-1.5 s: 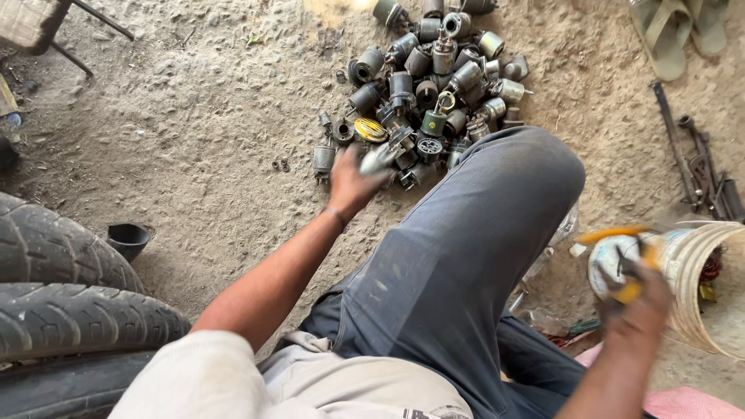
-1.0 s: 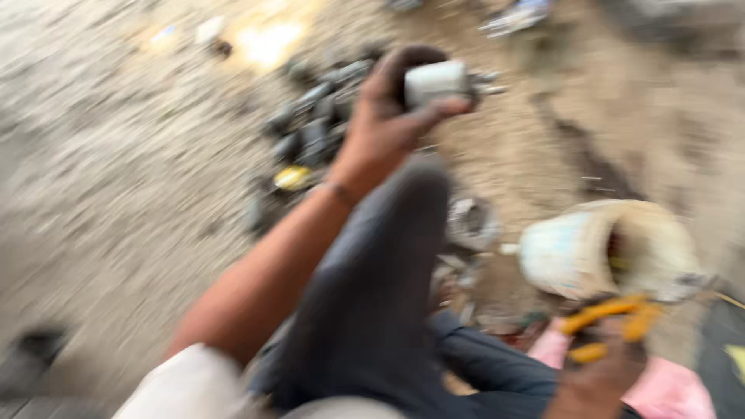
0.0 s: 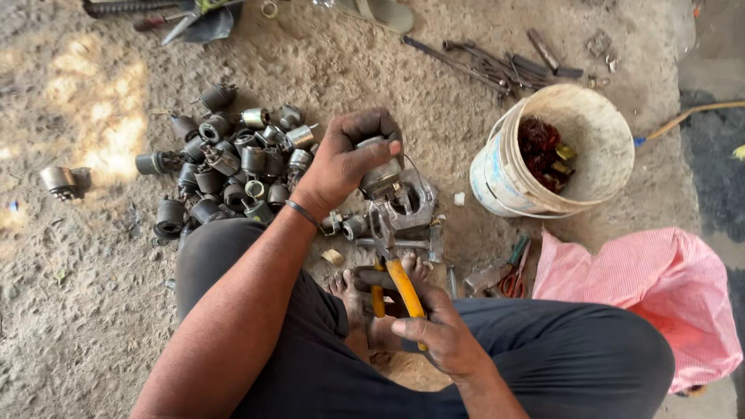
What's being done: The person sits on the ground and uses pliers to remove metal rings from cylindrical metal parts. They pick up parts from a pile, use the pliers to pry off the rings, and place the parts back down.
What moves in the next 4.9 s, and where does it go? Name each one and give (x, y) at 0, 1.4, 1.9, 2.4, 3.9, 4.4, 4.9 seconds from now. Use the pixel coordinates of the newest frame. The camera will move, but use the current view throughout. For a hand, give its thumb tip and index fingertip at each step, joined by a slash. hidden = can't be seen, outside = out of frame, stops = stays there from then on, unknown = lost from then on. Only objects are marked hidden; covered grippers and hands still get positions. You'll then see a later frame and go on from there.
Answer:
yellow-handled pliers: (390, 258) (432, 252) (417, 245) (390, 261) (433, 241) (413, 247) (441, 268)
silver cylindrical metal part with wire: (380, 166) (413, 178) (404, 158) (392, 155) (414, 157) (394, 162) (438, 222)
left hand: (395, 147)/(394, 149) (401, 143)/(444, 134) (415, 145)/(424, 119) (403, 130)/(403, 126) (411, 147)/(421, 127) (414, 149)/(384, 146) (455, 204)/(435, 202)
right hand: (402, 325)/(376, 277) (456, 303)/(421, 298) (407, 292)/(398, 272) (407, 318)/(379, 279) (436, 293)/(414, 272) (419, 269)/(419, 251) (469, 219)/(460, 224)

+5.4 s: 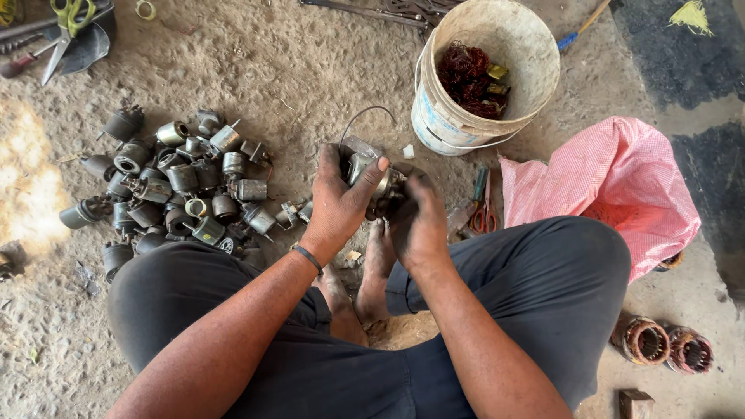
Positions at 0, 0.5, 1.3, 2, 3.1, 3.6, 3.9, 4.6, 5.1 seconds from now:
silver cylindrical metal part with wire: (372, 178) (376, 182) (365, 172) (365, 175) (361, 170) stops
left hand: (385, 165)/(356, 164) (390, 170)/(359, 162) (372, 151)/(360, 157) (377, 155)/(360, 159) (368, 146)/(354, 151) stops
right hand: (413, 183)/(397, 170) (413, 186)/(401, 172) (399, 189)/(390, 178) (392, 192)/(387, 184) (374, 198)/(369, 189) (370, 200)/(366, 193) (367, 202)/(367, 207) (377, 196)/(363, 203) (371, 199)/(366, 201)

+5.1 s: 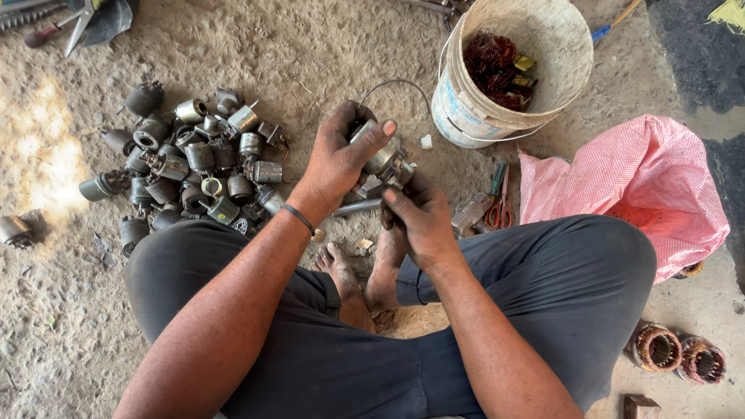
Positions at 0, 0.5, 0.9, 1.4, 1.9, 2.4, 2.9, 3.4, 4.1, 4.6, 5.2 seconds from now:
left hand: (390, 127)/(374, 132) (397, 134)/(375, 133) (403, 140)/(374, 132) (403, 140)/(376, 132) (388, 124)/(375, 129) (386, 125)/(376, 130) (390, 129)/(380, 135) (392, 130)/(382, 135) (389, 128)/(377, 133) (381, 124)/(364, 132) (356, 190)/(337, 171)
right hand: (391, 185)/(385, 187) (380, 193)/(381, 193) (430, 168)/(395, 188) (441, 166)/(391, 190) (382, 194)/(377, 183) (382, 193)/(376, 187) (380, 194)/(366, 189) (383, 190)/(369, 192) (387, 187)/(374, 189) (395, 180)/(386, 187) (398, 183)/(391, 197)

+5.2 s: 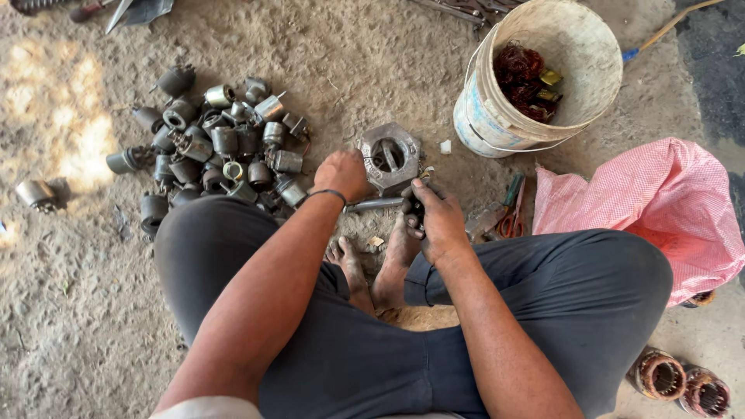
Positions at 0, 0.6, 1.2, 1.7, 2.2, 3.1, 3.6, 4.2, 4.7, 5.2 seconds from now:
yellow-handled pliers: hidden (423, 230) (423, 230) (423, 230) (423, 230) (416, 226) (426, 184) (382, 176) (379, 187) (392, 193)
silver cylindrical metal part with wire: hidden hidden (360, 233) (360, 233) (360, 233) (395, 225) (383, 118) (293, 119) (320, 124) (332, 120)
left hand: (374, 188)/(356, 167) (426, 151)/(432, 183) (108, 251)/(114, 259) (186, 360)/(189, 356) (111, 206)/(108, 196) (388, 214)/(381, 214) (381, 94)/(387, 94) (282, 90)/(303, 67) (323, 101)/(341, 83) (354, 115)/(351, 87)
right hand: (418, 183)/(410, 196) (426, 193)/(419, 194) (469, 161)/(460, 169) (415, 189)/(417, 193) (431, 167)/(440, 171) (407, 234)/(427, 233) (422, 173)/(422, 180) (373, 209)/(371, 204) (368, 214)/(374, 201) (383, 215)/(391, 210)

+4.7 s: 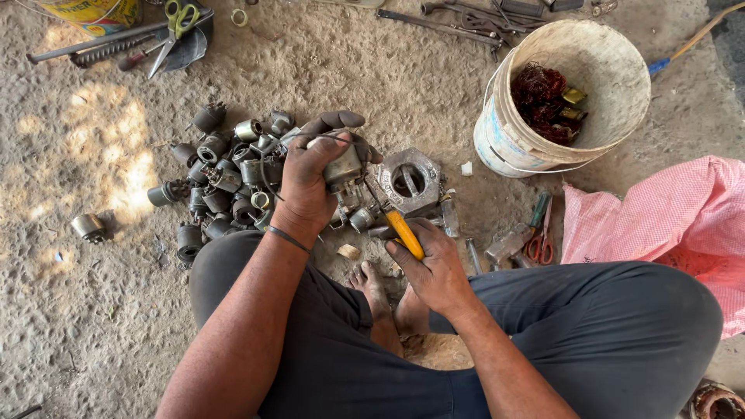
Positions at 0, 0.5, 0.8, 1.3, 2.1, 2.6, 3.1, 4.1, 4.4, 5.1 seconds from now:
yellow-handled pliers: (396, 221) (409, 227) (397, 226) (384, 227) (392, 229) (365, 276) (401, 210) (399, 243) (387, 268) (519, 164)
silver cylindrical metal part with wire: (338, 163) (349, 160) (343, 158) (346, 158) (341, 154) (332, 180) (349, 152) (367, 178) (370, 197) (388, 206)
left hand: (340, 141)/(357, 122) (370, 154)/(367, 126) (366, 138)/(359, 131) (343, 130)/(356, 129) (368, 134)/(356, 135) (311, 135)/(360, 157) (342, 119)/(350, 138) (366, 146)/(390, 156) (368, 159)/(406, 176) (406, 199)/(411, 181)
right hand: (387, 244)/(393, 231) (401, 245)/(410, 238) (395, 250)/(401, 256) (388, 262)/(375, 261) (387, 254)/(391, 265) (401, 288)/(404, 320) (394, 237)/(400, 236) (412, 276)/(405, 285) (424, 286)/(423, 314) (496, 175)/(485, 186)

